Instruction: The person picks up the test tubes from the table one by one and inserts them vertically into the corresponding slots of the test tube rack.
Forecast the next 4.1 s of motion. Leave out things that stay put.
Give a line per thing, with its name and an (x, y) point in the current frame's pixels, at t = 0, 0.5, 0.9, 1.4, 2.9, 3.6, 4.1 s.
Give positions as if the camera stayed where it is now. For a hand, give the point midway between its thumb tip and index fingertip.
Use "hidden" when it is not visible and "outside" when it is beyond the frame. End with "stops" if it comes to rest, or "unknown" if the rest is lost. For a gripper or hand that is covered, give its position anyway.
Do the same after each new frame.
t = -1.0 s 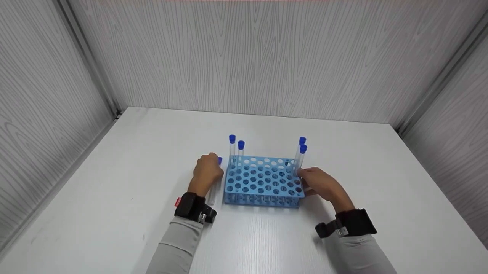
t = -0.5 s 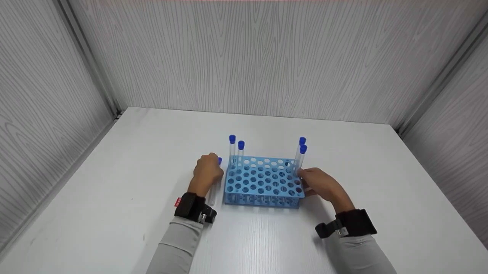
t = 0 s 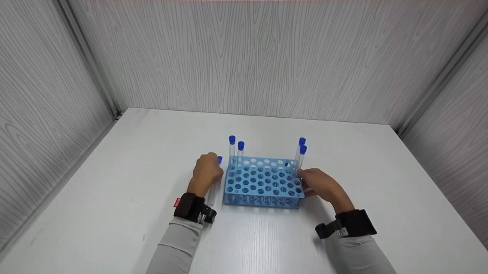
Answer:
clear test tube with blue cap: (215, 181) (216, 178) (215, 175) (217, 169) (217, 163) (220, 157) (224, 153)
left hand: (216, 163) (216, 163) (216, 160) (217, 153) (216, 145) (219, 143) (222, 139)

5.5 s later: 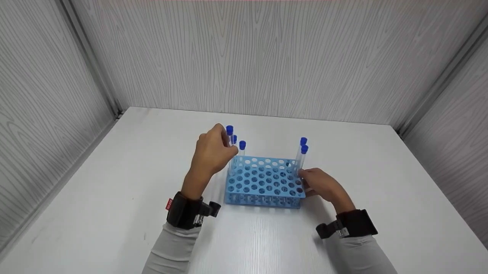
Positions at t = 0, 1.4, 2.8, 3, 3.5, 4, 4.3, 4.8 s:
clear test tube with blue cap: (230, 156) (231, 163) (232, 168) stops
left hand: (228, 141) (229, 147) (230, 153) (230, 153) (230, 154) (228, 156) stops

